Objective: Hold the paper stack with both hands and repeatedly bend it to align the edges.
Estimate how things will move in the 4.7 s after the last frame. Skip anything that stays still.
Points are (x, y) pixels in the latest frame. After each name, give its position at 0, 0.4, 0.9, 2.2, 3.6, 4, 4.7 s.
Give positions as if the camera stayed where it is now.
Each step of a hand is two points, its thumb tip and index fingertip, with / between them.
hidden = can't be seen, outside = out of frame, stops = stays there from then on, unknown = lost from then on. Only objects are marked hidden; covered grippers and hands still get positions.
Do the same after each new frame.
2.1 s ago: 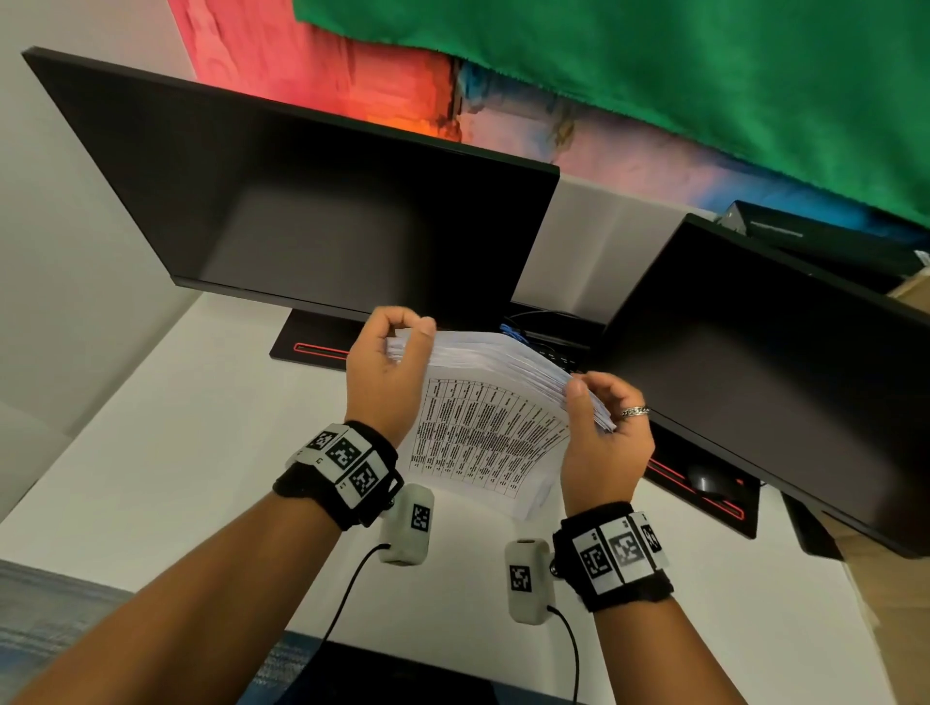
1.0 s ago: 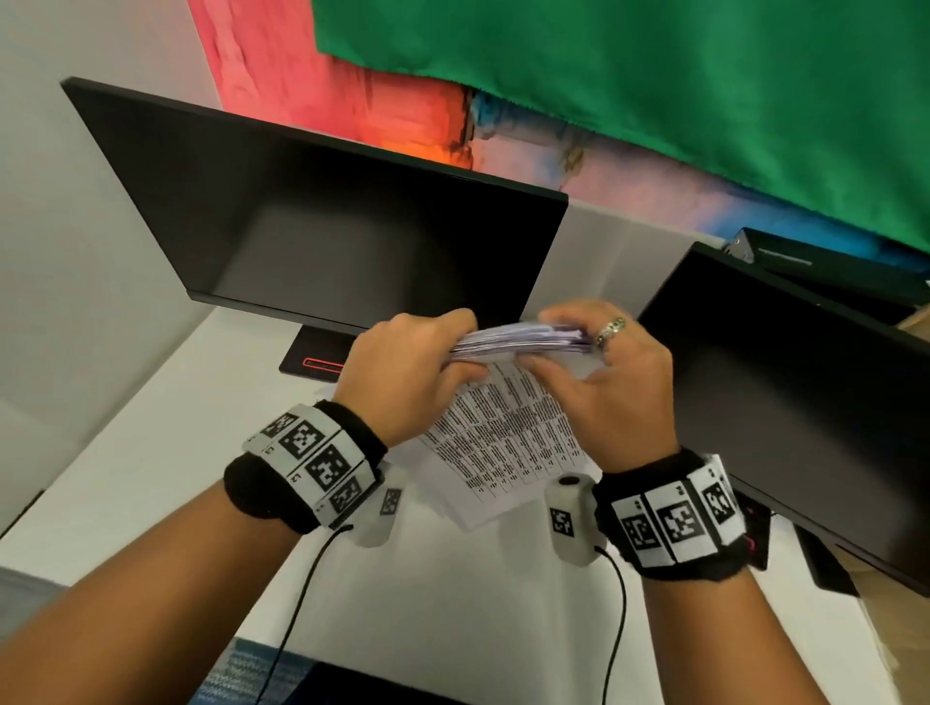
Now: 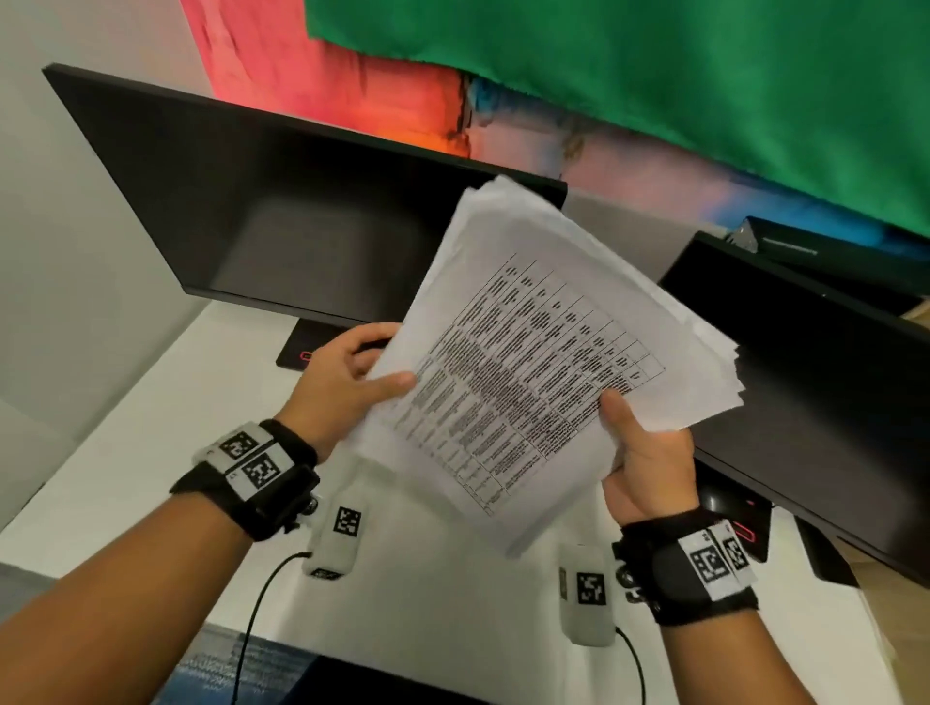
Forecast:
stack of printed white paper: (535, 366) (534, 403) (526, 430) (505, 450) stops
left hand: (410, 377)/(402, 334) (440, 387)/(448, 359) (447, 397)/(454, 366) (448, 386)/(439, 375) (447, 355)/(454, 359) (452, 358)/(452, 353) (461, 434)/(450, 360)
right hand: (604, 400)/(615, 370) (584, 437)/(610, 416) (591, 451)/(613, 428) (597, 414)/(603, 416) (619, 424)/(628, 425) (618, 420)/(616, 414) (566, 472)/(631, 424)

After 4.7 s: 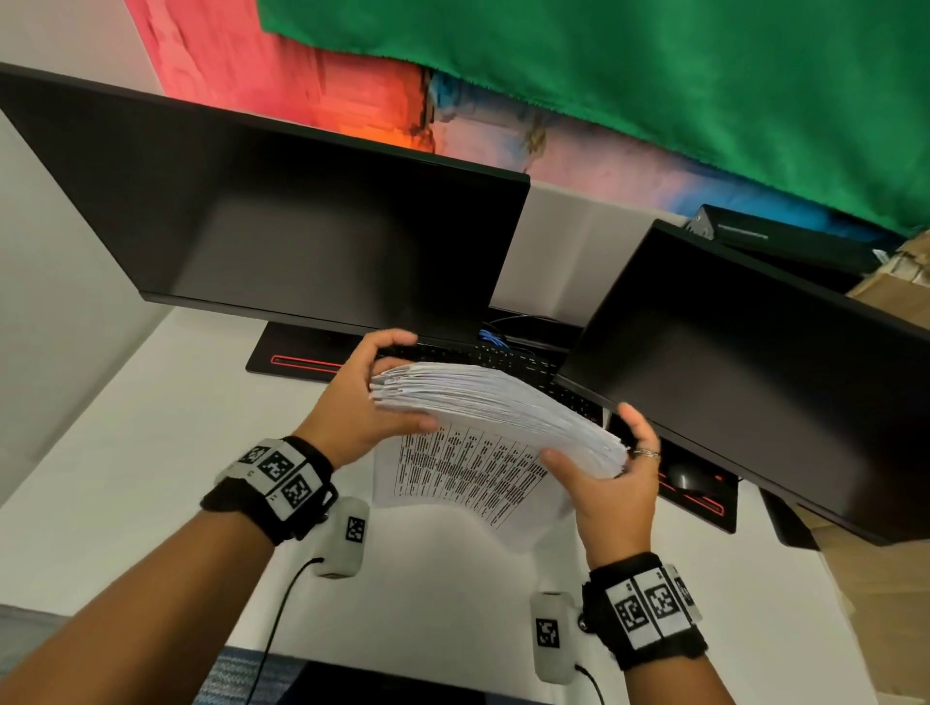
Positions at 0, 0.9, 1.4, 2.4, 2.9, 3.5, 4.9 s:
stack of printed white paper: (482, 445) (480, 451) (482, 447) (479, 455) (491, 421) (481, 426) (483, 434)
left hand: (437, 428)/(424, 356) (410, 382)/(419, 373) (439, 416)/(410, 351) (443, 438)/(435, 399) (447, 369)/(437, 354) (432, 429)/(416, 350) (446, 427)/(425, 362)
right hand: (542, 459)/(602, 408) (592, 424)/(595, 405) (542, 445)/(601, 403) (522, 466)/(614, 394) (545, 417)/(564, 397) (516, 459)/(560, 415) (522, 459)/(576, 399)

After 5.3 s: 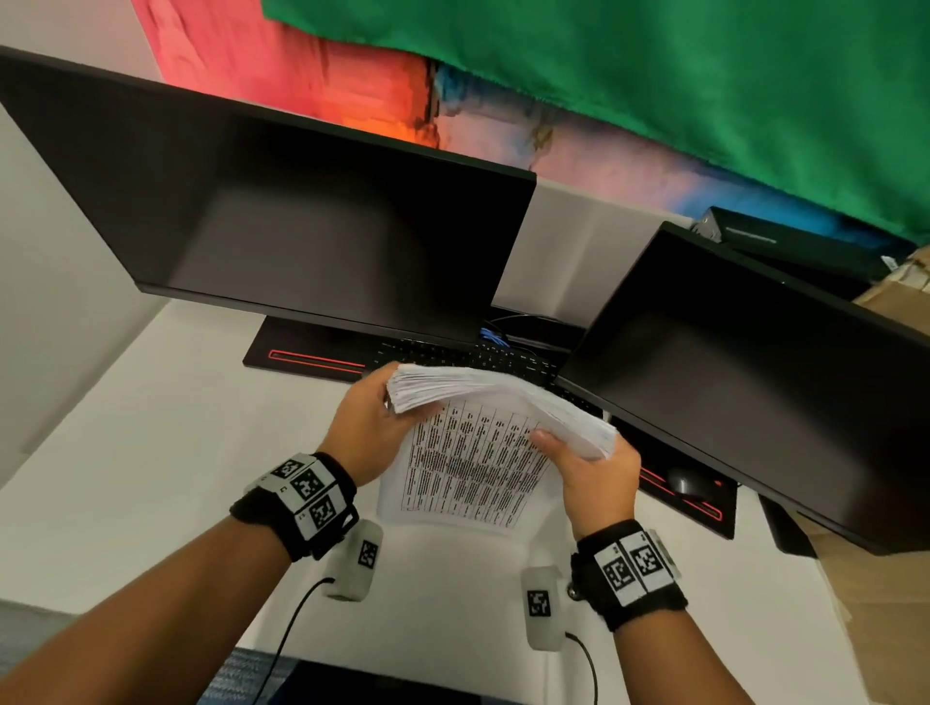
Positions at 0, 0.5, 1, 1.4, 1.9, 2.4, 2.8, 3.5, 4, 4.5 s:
stack of printed white paper: (482, 445) (480, 455) (483, 450) (486, 459) (488, 456) (484, 449) (497, 463) (505, 403) (486, 464) (480, 463)
left hand: (438, 402)/(436, 373) (420, 403)/(418, 381) (447, 430)/(432, 394) (460, 459)/(436, 399) (427, 376)/(436, 365) (420, 369)/(425, 346) (481, 419)/(491, 381) (395, 390)/(394, 380) (409, 429)/(405, 412) (385, 392)/(398, 394)
right hand: (532, 441)/(557, 417) (524, 479)/(579, 426) (530, 463)/(568, 425) (530, 479)/(576, 426) (596, 430)/(591, 412) (535, 459)/(592, 411) (520, 423)/(546, 408) (556, 444)/(582, 425) (541, 484)/(562, 463) (566, 467)/(567, 466)

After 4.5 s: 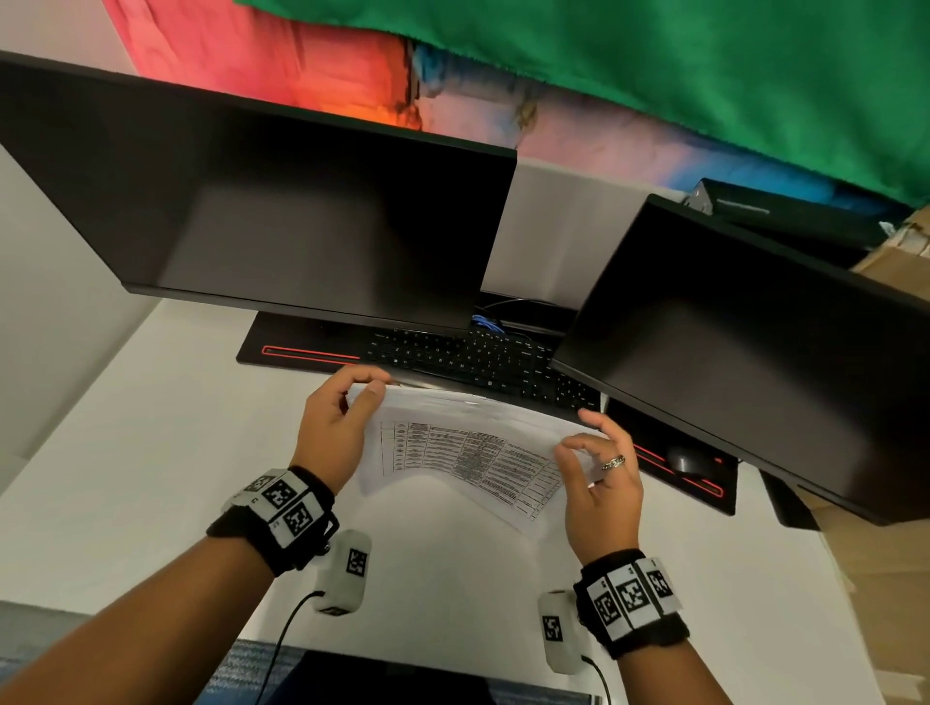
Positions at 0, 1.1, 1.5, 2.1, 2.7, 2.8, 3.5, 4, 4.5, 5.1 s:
stack of printed white paper: (472, 448) (487, 454) (486, 451) (482, 431) stops
left hand: (375, 382)/(388, 383) (430, 424)/(432, 386) (430, 411)/(436, 384) (412, 409)/(395, 387) (389, 360)/(391, 359) (389, 358)/(395, 360) (407, 361)/(391, 337) (391, 356)/(401, 351) (387, 356)/(396, 341) (390, 359)/(397, 352)
right hand: (560, 448)/(560, 448) (584, 444)/(582, 439) (585, 441)/(593, 436) (551, 453)/(588, 433) (588, 425)/(586, 414) (591, 430)/(588, 415) (569, 422)/(614, 398) (589, 411)/(589, 404) (594, 412)/(608, 397) (608, 431)/(621, 405)

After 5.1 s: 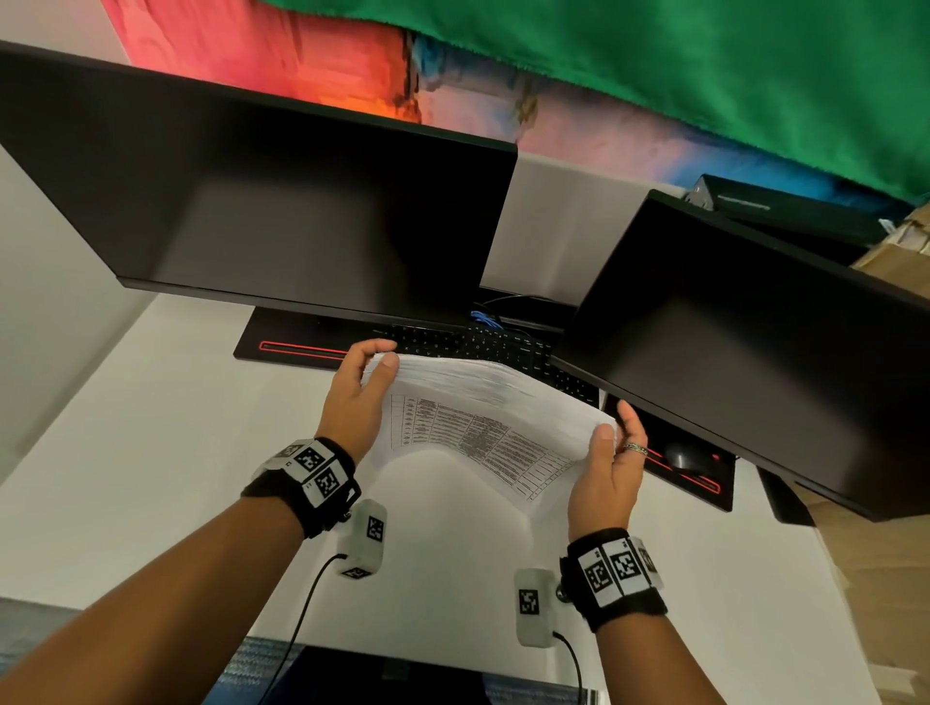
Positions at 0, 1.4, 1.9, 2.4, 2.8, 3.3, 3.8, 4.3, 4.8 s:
stack of printed white paper: (482, 424) (502, 376) (486, 416) (474, 406) (496, 376) (477, 442) (475, 440) (475, 441) (483, 450)
left hand: (389, 355)/(395, 348) (438, 355)/(440, 326) (449, 400)/(409, 352) (446, 370)/(427, 370) (407, 379)/(406, 356) (400, 401)/(395, 384) (372, 382)/(395, 376) (401, 403)/(380, 360) (418, 467)/(402, 414)
right hand: (607, 428)/(620, 402) (544, 397)/(578, 361) (519, 443)/(542, 415) (529, 409)/(592, 348) (571, 407)/(591, 393) (564, 447)/(583, 428) (601, 430)/(594, 416) (605, 435)/(605, 418) (545, 463)/(596, 418)

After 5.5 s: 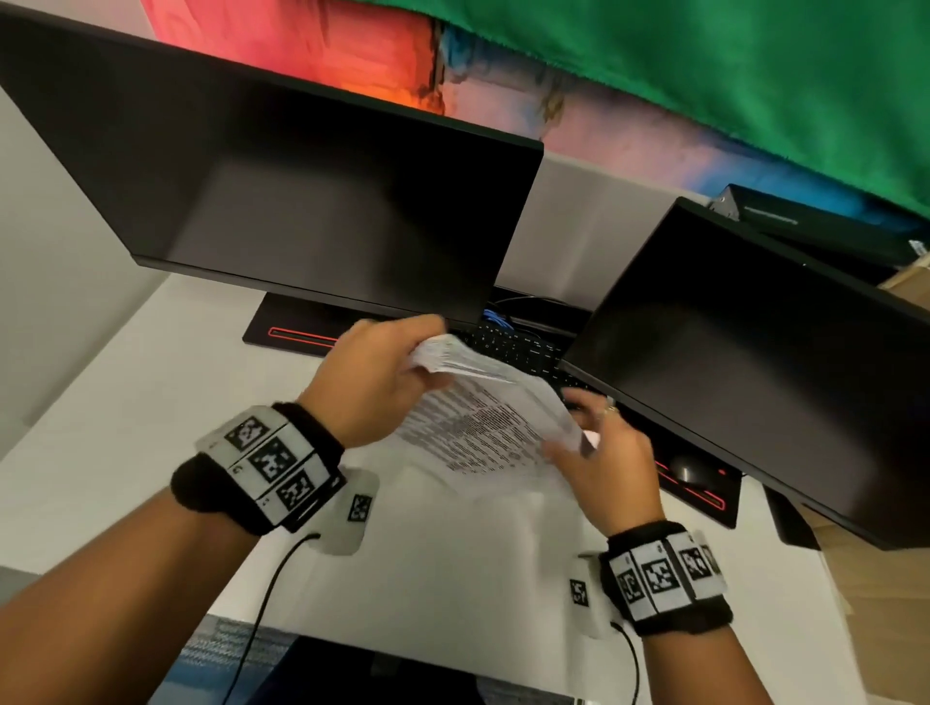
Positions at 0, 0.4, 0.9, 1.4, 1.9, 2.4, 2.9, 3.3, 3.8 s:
stack of printed white paper: (474, 416) (493, 384) (480, 424) (488, 439) (484, 417) (477, 408) (476, 425) (441, 488) (485, 494)
left hand: (457, 373)/(447, 367) (418, 351)/(328, 237) (445, 430)/(428, 397) (449, 423)/(437, 406) (445, 379)/(436, 360) (431, 386)/(402, 331) (405, 416)/(398, 390) (396, 454)/(373, 433) (416, 471)/(418, 443)
right hand: (536, 442)/(553, 397) (543, 399)/(558, 369) (499, 458)/(528, 431) (538, 440)/(581, 396) (532, 421)/(554, 398) (517, 434)/(533, 414) (509, 453)/(521, 435) (496, 475)/(508, 458) (551, 500)/(542, 491)

